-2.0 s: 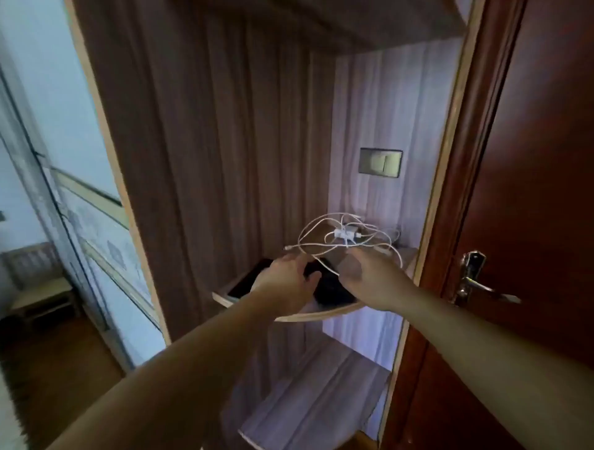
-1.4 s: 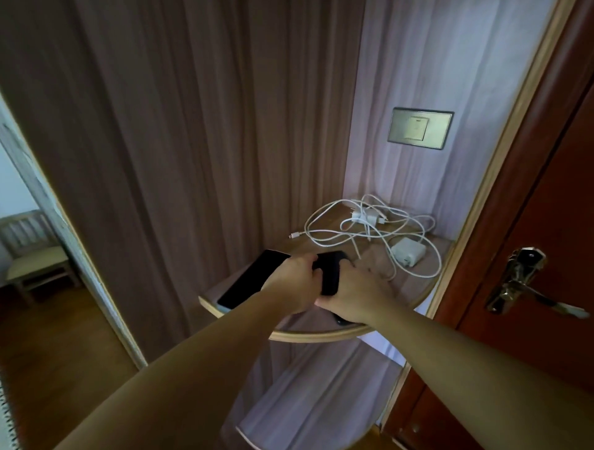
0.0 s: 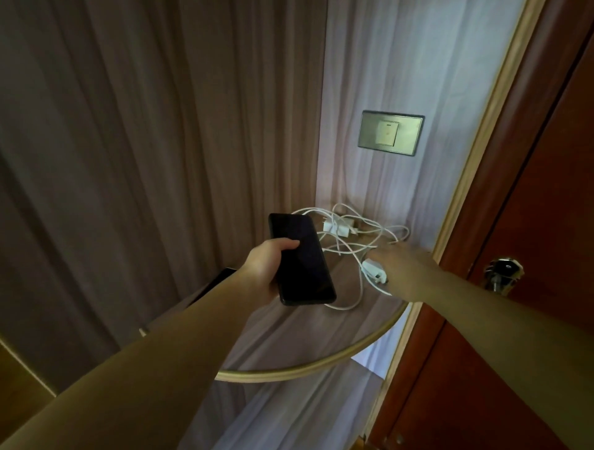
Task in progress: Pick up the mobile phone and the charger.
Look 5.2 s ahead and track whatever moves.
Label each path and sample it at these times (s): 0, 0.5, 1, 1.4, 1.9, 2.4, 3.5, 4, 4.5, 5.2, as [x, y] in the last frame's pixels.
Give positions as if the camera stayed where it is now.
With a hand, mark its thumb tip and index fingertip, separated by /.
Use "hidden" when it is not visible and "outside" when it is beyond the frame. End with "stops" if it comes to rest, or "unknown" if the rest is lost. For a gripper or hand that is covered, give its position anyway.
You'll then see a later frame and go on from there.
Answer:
black smartphone: [302, 259] [296, 257] [294, 250] [253, 257] [206, 291] [220, 313] outside outside outside outside
white charger with cable: [374, 272] [374, 219] [388, 107] outside [304, 214] [308, 314] [492, 268] outside outside hidden
left hand: [300, 247]/[301, 249] [294, 243]/[293, 245] [290, 236]/[292, 239] [247, 239]/[258, 246] [199, 273]/[211, 279] [216, 294]/[226, 298] [169, 447]/[182, 435] outside outside unknown
right hand: [378, 276]/[362, 251] [368, 240]/[368, 215] [370, 109]/[394, 78] outside [288, 217]/[300, 221] [282, 327]/[310, 324] [443, 236]/[469, 284] [574, 408]/[544, 377] outside unknown

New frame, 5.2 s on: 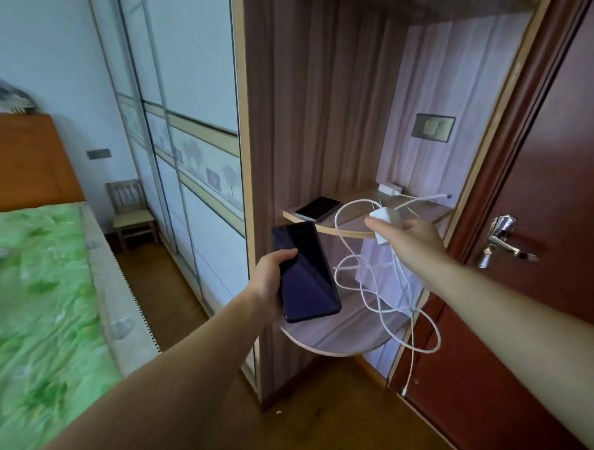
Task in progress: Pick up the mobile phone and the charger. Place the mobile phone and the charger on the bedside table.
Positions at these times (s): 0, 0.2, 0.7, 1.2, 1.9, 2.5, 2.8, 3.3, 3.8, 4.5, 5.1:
black smartphone: [305, 271] [260, 301] outside hidden hidden hidden hidden hidden hidden hidden hidden
white charger with cable: [385, 224] [346, 240] outside hidden hidden hidden hidden hidden hidden hidden hidden
left hand: [300, 254]/[307, 265] [255, 284]/[262, 293] outside unknown
right hand: [368, 216]/[376, 234] [329, 230]/[334, 248] outside unknown

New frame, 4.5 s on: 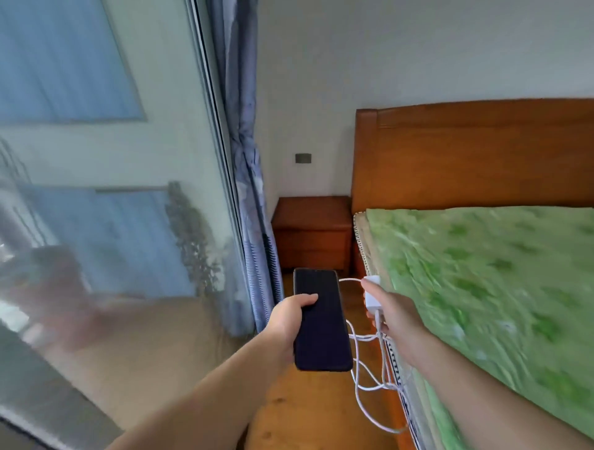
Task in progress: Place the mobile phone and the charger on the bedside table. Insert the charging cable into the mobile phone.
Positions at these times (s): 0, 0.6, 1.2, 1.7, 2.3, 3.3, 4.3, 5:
black smartphone: [321, 319] [316, 214] [304, 173] [302, 182] [301, 199] [300, 204] [307, 202] [312, 199]
white charger with cable: [373, 292] [346, 190] [330, 152] [324, 173] [322, 201] [313, 206] [316, 202] [319, 189]
left hand: [321, 300]/[322, 308] [314, 204]/[315, 210] [302, 164]/[303, 170] [300, 177]/[302, 180] [302, 195]/[303, 199] [302, 200]/[302, 204] [308, 198]/[308, 201] [313, 195]/[312, 197]
right hand: [361, 281]/[367, 297] [341, 193]/[348, 202] [325, 153]/[328, 158] [319, 178]/[324, 179] [320, 206]/[324, 205] [310, 210]/[317, 215] [320, 199]/[322, 201] [326, 186]/[326, 190]

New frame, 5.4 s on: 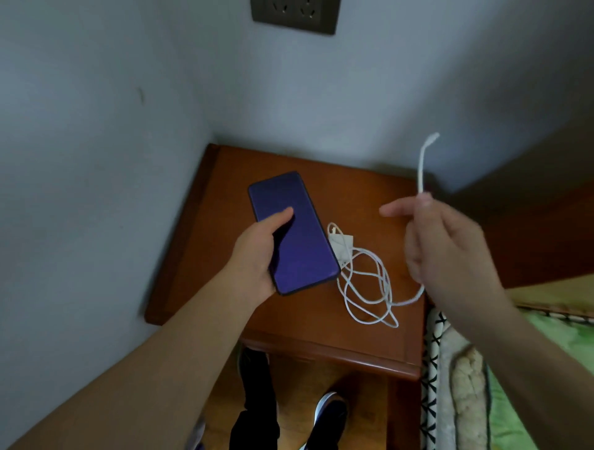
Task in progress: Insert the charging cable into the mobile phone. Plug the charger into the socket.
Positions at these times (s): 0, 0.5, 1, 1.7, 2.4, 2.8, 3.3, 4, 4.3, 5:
black smartphone: [293, 232] [297, 212] [294, 211] [287, 211] [281, 216] [282, 212] [265, 244] [269, 255] stops
white charger with cable: [341, 248] [336, 256] [335, 252] [334, 251] [333, 249] [333, 247] [335, 246] [339, 246] [338, 246] [518, 167]
left hand: [298, 211]/[302, 215] [296, 208]/[294, 203] [293, 208]/[287, 207] [287, 206]/[287, 204] [279, 209]/[276, 207] [280, 207]/[277, 201] [265, 239]/[264, 230] [280, 263]/[249, 232] [285, 261]/[252, 234] [353, 282]/[366, 260]
right hand: [421, 195]/[380, 209] [373, 262]/[348, 256] [339, 265]/[314, 284] [325, 273]/[306, 296] [306, 264]/[291, 275] [300, 259]/[288, 269] [370, 221]/[366, 226] [329, 233]/[352, 247] [318, 237]/[345, 247] [500, 153]/[499, 139]

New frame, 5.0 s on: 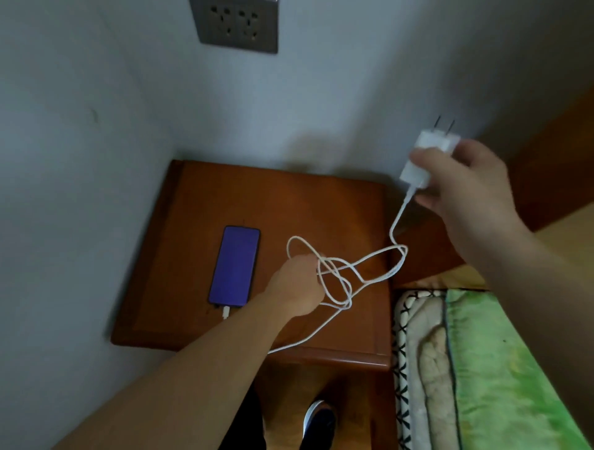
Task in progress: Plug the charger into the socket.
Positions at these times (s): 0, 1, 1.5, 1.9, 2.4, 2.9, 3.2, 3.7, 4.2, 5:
white charger with cable: [430, 158] [257, 72] [242, 31] [240, 23] [240, 24] [239, 20] [241, 31] [237, 23] [235, 18] [235, 17]
left hand: [315, 279]/[328, 258] [247, 66]/[267, 85] [240, 47]/[254, 70] [238, 33]/[252, 64] [242, 35]/[254, 66] [243, 33]/[256, 63] [245, 47]/[260, 71] [236, 29]/[252, 68] [231, 17]/[249, 74] [236, 25]/[250, 61]
right hand: [414, 147]/[418, 136] [251, 63]/[233, 83] [231, 24]/[229, 60] [233, 21]/[231, 57] [232, 22]/[233, 52] [233, 21]/[233, 49] [234, 31]/[234, 58] [233, 25]/[231, 59] [232, 23]/[233, 52] [234, 20]/[236, 53]

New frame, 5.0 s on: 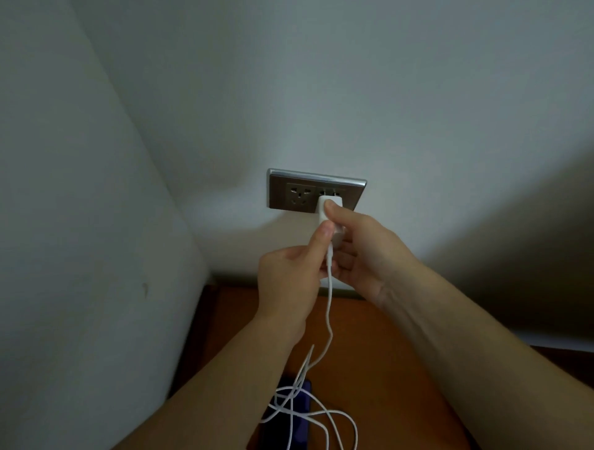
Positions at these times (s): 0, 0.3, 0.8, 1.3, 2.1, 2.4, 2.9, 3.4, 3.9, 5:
white charger with cable: [329, 212] [327, 213] [331, 209] [330, 213] [328, 202] [329, 206] [345, 215] [345, 215] hidden hidden
left hand: [331, 221]/[343, 255] [327, 222]/[335, 244] [330, 215]/[343, 245] [328, 225]/[341, 251] [327, 214]/[339, 251] [325, 225]/[341, 251] [318, 274]/[319, 274] unknown
right hand: [318, 202]/[312, 224] [317, 205]/[309, 229] [320, 197]/[319, 222] [317, 204]/[315, 228] [318, 193]/[317, 221] [340, 204]/[326, 248] [512, 302]/[471, 307] unknown

